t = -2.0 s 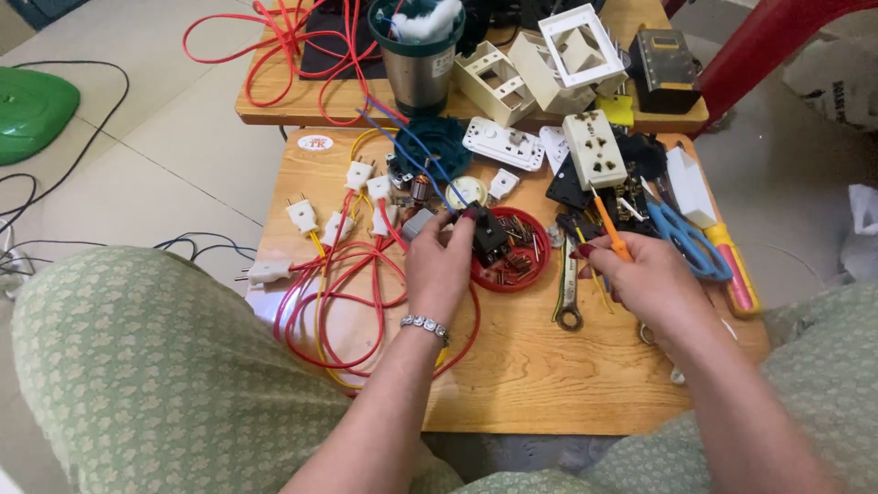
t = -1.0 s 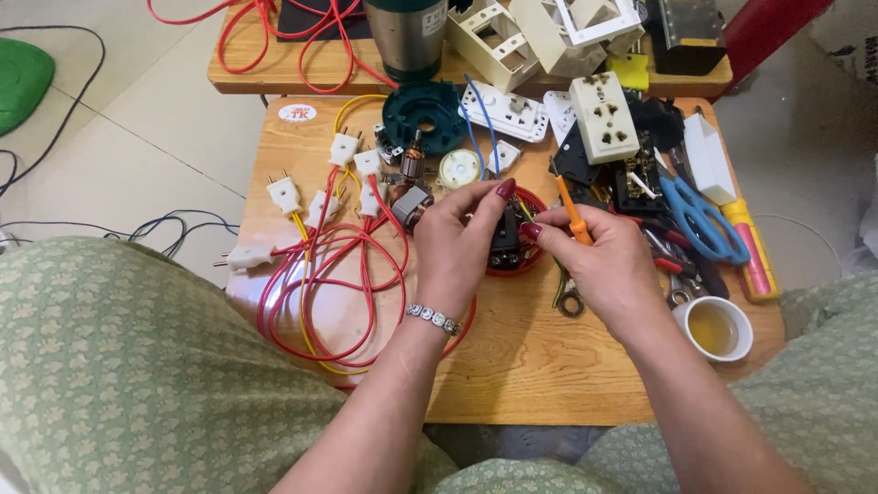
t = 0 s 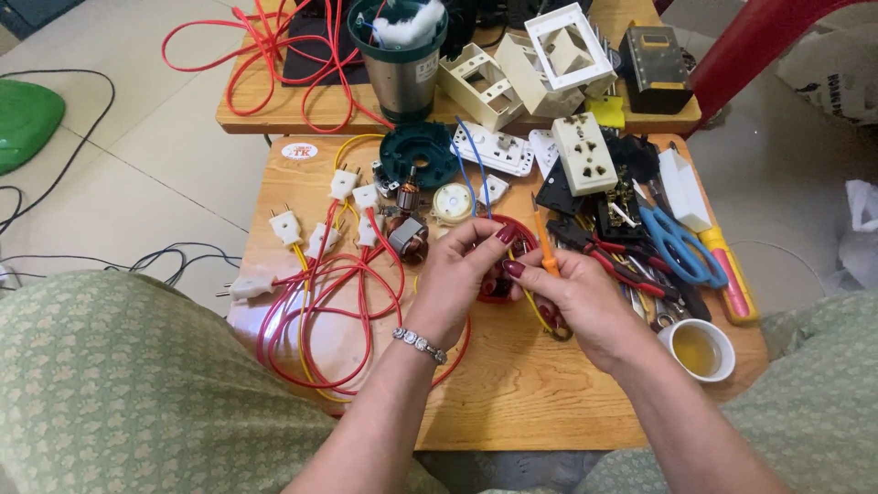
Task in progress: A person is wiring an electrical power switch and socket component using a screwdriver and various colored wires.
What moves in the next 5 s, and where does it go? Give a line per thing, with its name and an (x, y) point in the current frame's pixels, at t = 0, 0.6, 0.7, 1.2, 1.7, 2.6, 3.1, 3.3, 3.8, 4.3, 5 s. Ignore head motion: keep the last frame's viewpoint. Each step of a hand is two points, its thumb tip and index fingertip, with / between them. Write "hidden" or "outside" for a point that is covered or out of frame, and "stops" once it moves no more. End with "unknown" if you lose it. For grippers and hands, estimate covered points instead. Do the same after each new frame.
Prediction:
black switch with blue wires: (494, 269) (497, 260) (497, 258) (501, 258) (499, 241) (484, 217) (490, 221) (490, 221) (497, 225) stops
orange screwdriver: (546, 250) (568, 241) (560, 243) (547, 252) (553, 243) (550, 247) stops
short yellow-green wire: (528, 292) (537, 261) (535, 269) (526, 289) (527, 283) (523, 301) (522, 310) (522, 308) (525, 305) (524, 303) (525, 297)
left hand: (507, 232)/(512, 235) (477, 251)/(477, 234) (479, 254)/(476, 234) (487, 253)/(479, 231) (501, 240)/(471, 211) (467, 204)/(470, 208) (468, 208)/(465, 207) (469, 209)/(464, 207) (479, 212)/(468, 205) (483, 221)/(472, 210) (487, 226)/(473, 206)
right hand: (515, 270)/(513, 272) (543, 257)/(539, 257) (540, 266)/(535, 265) (524, 271)/(519, 274) (525, 258)/(523, 267) (517, 276)/(517, 275) (518, 284)/(516, 284) (519, 284)/(518, 284) (521, 281)/(519, 280) (516, 292)/(517, 278) (510, 291)/(530, 277)

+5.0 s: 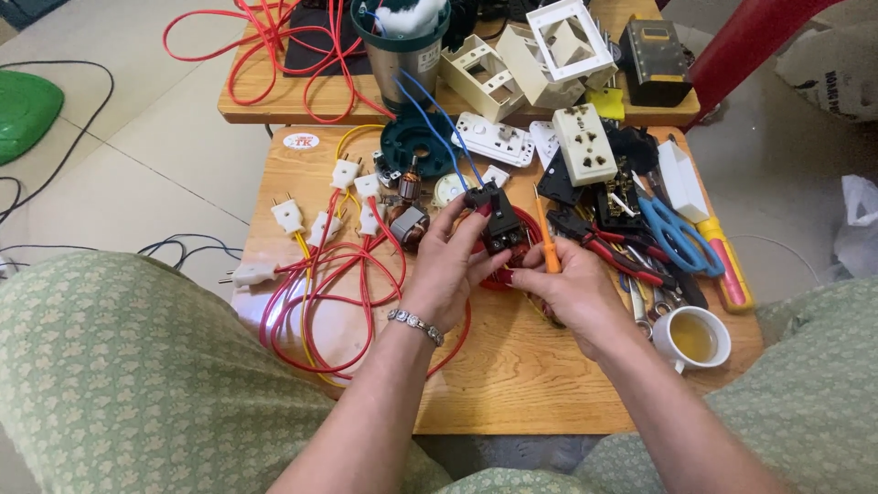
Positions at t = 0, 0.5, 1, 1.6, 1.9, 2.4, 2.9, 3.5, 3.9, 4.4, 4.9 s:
black switch with blue wires: (497, 218) (495, 217) (490, 233) (489, 232) (489, 236) (485, 234) stops
orange screwdriver: (547, 242) (563, 240) (534, 268) (527, 268) (524, 271) (518, 274) stops
short yellow-green wire: (521, 285) (509, 284) (478, 310) (474, 311) (470, 315) (463, 315) (460, 320) stops
left hand: (485, 213)/(471, 195) (487, 214)/(470, 193) (488, 232)/(478, 206) (495, 234)/(475, 204) (493, 239)/(474, 207) (489, 238)/(469, 204) (487, 245)/(466, 208) stops
right hand: (507, 279)/(527, 266) (537, 263)/(543, 256) (557, 283)/(547, 275) (548, 282)/(542, 271) (545, 283)/(543, 284) (542, 280)/(535, 288) (542, 281)/(541, 288) (546, 284)/(542, 280) (531, 289)/(542, 285) (536, 277)/(546, 308) (543, 287)/(539, 293)

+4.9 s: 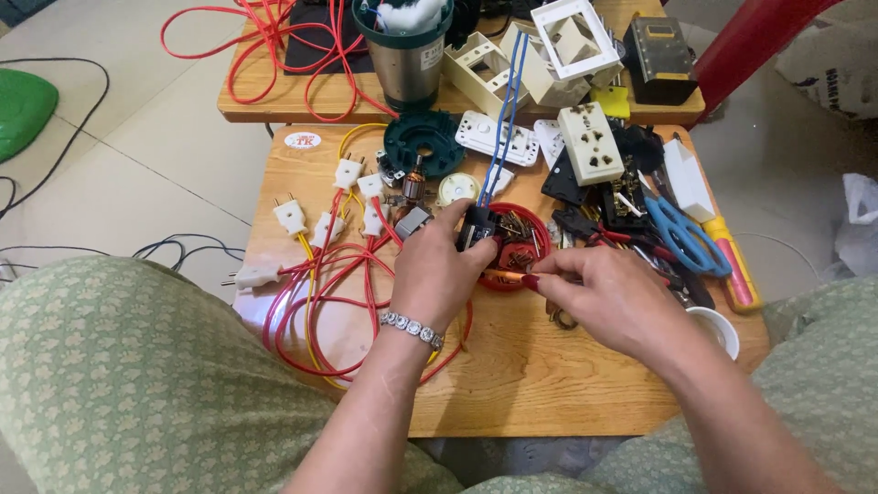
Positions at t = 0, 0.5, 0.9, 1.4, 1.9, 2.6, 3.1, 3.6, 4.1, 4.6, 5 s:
black switch with blue wires: (480, 233) (482, 231) (479, 226) (483, 230) (480, 233) (480, 232) (489, 229) (484, 233) (493, 232) (497, 234) (499, 241)
left hand: (488, 244)/(464, 204) (489, 245)/(470, 204) (488, 237)/(465, 198) (488, 240)/(466, 200) (496, 243)/(473, 203) (495, 244)/(474, 202) (502, 244)/(480, 202) (497, 244)/(477, 204) (501, 245)/(481, 206) (504, 249)/(486, 208) (507, 255)/(493, 213)
right hand: (542, 286)/(538, 292) (547, 277)/(541, 285) (542, 287)/(536, 269) (548, 281)/(538, 270) (546, 283)/(540, 278) (533, 302)/(528, 286) (548, 283)/(529, 294) (547, 296)/(528, 280) (543, 289)/(524, 293) (549, 278)/(528, 285) (544, 302)/(527, 296)

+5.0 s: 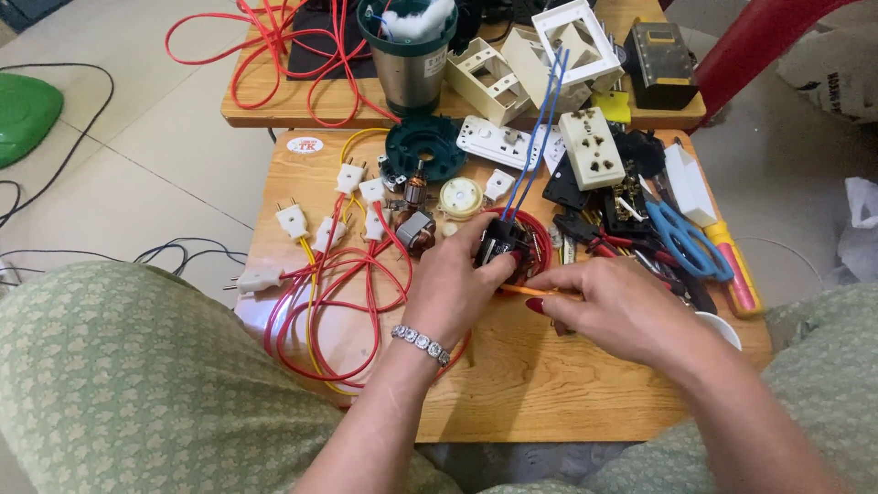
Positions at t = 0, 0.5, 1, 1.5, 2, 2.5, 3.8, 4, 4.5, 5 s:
black switch with blue wires: (502, 247) (499, 228) (483, 204) (486, 203) (493, 227) (502, 234) (505, 239) (505, 240) (505, 244) (508, 235)
orange screwdriver: (532, 292) (541, 276) (534, 260) (536, 253) (545, 247) (542, 270) (535, 278) (539, 281) (530, 283) (529, 276)
short yellow-green wire: (468, 344) (489, 300) (506, 276) (513, 277) (509, 304) (507, 318) (480, 324) (475, 325) (480, 329) (475, 321)
left hand: (510, 262)/(496, 219) (500, 232)/(479, 200) (476, 200)/(460, 182) (473, 198)/(456, 185) (490, 220)/(469, 200) (498, 230)/(496, 210) (509, 251)/(491, 208) (508, 249)/(492, 208) (511, 255)/(492, 211) (512, 241)/(492, 205)
right hand: (548, 309)/(530, 302) (560, 300)/(536, 288) (513, 288)/(506, 294) (521, 279)/(510, 295) (562, 272)/(554, 267) (570, 282)/(554, 272) (554, 299)/(536, 286) (553, 296)/(536, 283) (550, 299)/(531, 292) (551, 288)/(533, 285)

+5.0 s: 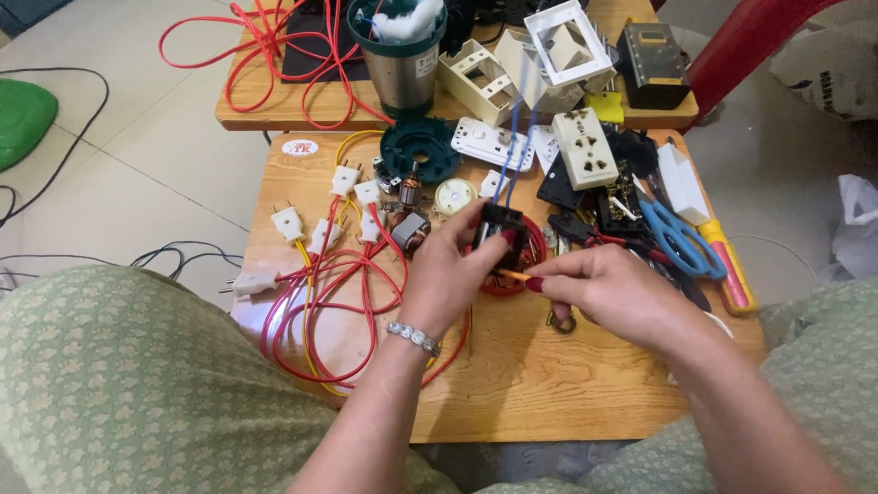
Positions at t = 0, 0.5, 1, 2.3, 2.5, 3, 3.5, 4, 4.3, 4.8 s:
black switch with blue wires: (501, 236) (478, 215) (485, 216) (464, 233) (469, 231) (475, 237) (474, 239) (474, 243) (474, 242) (477, 249)
orange screwdriver: (523, 277) (549, 226) (520, 255) (516, 277) (517, 275) (515, 277) (504, 285) (496, 286) stops
short yellow-green wire: (469, 322) (494, 298) (511, 288) (461, 316) (462, 317) (452, 325) (449, 337) (446, 345) (455, 342) hidden
left hand: (505, 242)/(485, 207) (462, 202)/(475, 197) (471, 199)/(486, 200) (430, 196)/(472, 208) (437, 192)/(477, 207) (451, 192)/(484, 208) (456, 203)/(482, 232) (454, 211)/(476, 243) (449, 208)/(477, 240) (451, 220)/(474, 225)
right hand: (545, 289)/(526, 286) (568, 248)/(542, 231) (504, 289)/(511, 294) (540, 298)/(512, 277) (537, 300)/(509, 278) (536, 298)/(513, 279) (533, 297)/(503, 279) (519, 298)/(497, 286) (527, 300)/(498, 289) (524, 302)/(493, 296)

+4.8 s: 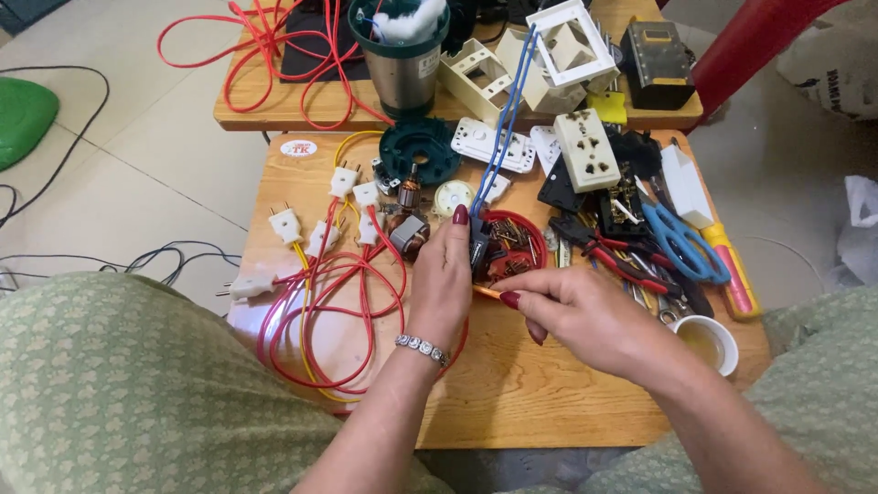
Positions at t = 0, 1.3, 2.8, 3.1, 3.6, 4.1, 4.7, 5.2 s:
black switch with blue wires: (479, 250) (451, 219) (471, 229) (475, 235) (478, 242) stops
orange screwdriver: (495, 294) (563, 210) (584, 259) (578, 263) (573, 253) (566, 261) (565, 267) (613, 253)
short yellow-green wire: hidden (468, 307) (485, 313) stops
short yellow-green wire: hidden (562, 286) (562, 286) (564, 305) (559, 301) (554, 298) (560, 302) hidden
left hand: (453, 222)/(476, 226) (418, 179)/(459, 188) (462, 199)/(479, 209) (461, 202)/(478, 214) (467, 207)/(473, 217) (464, 209)/(475, 226) (461, 206)/(471, 229) (454, 211)/(480, 226)
right hand: (527, 304)/(495, 298) (573, 242)/(563, 235) (573, 285)/(585, 269) (566, 291)/(585, 268) (567, 288)/(574, 278) (558, 295)/(571, 289) (561, 302)/(571, 311) (600, 298)/(603, 276)

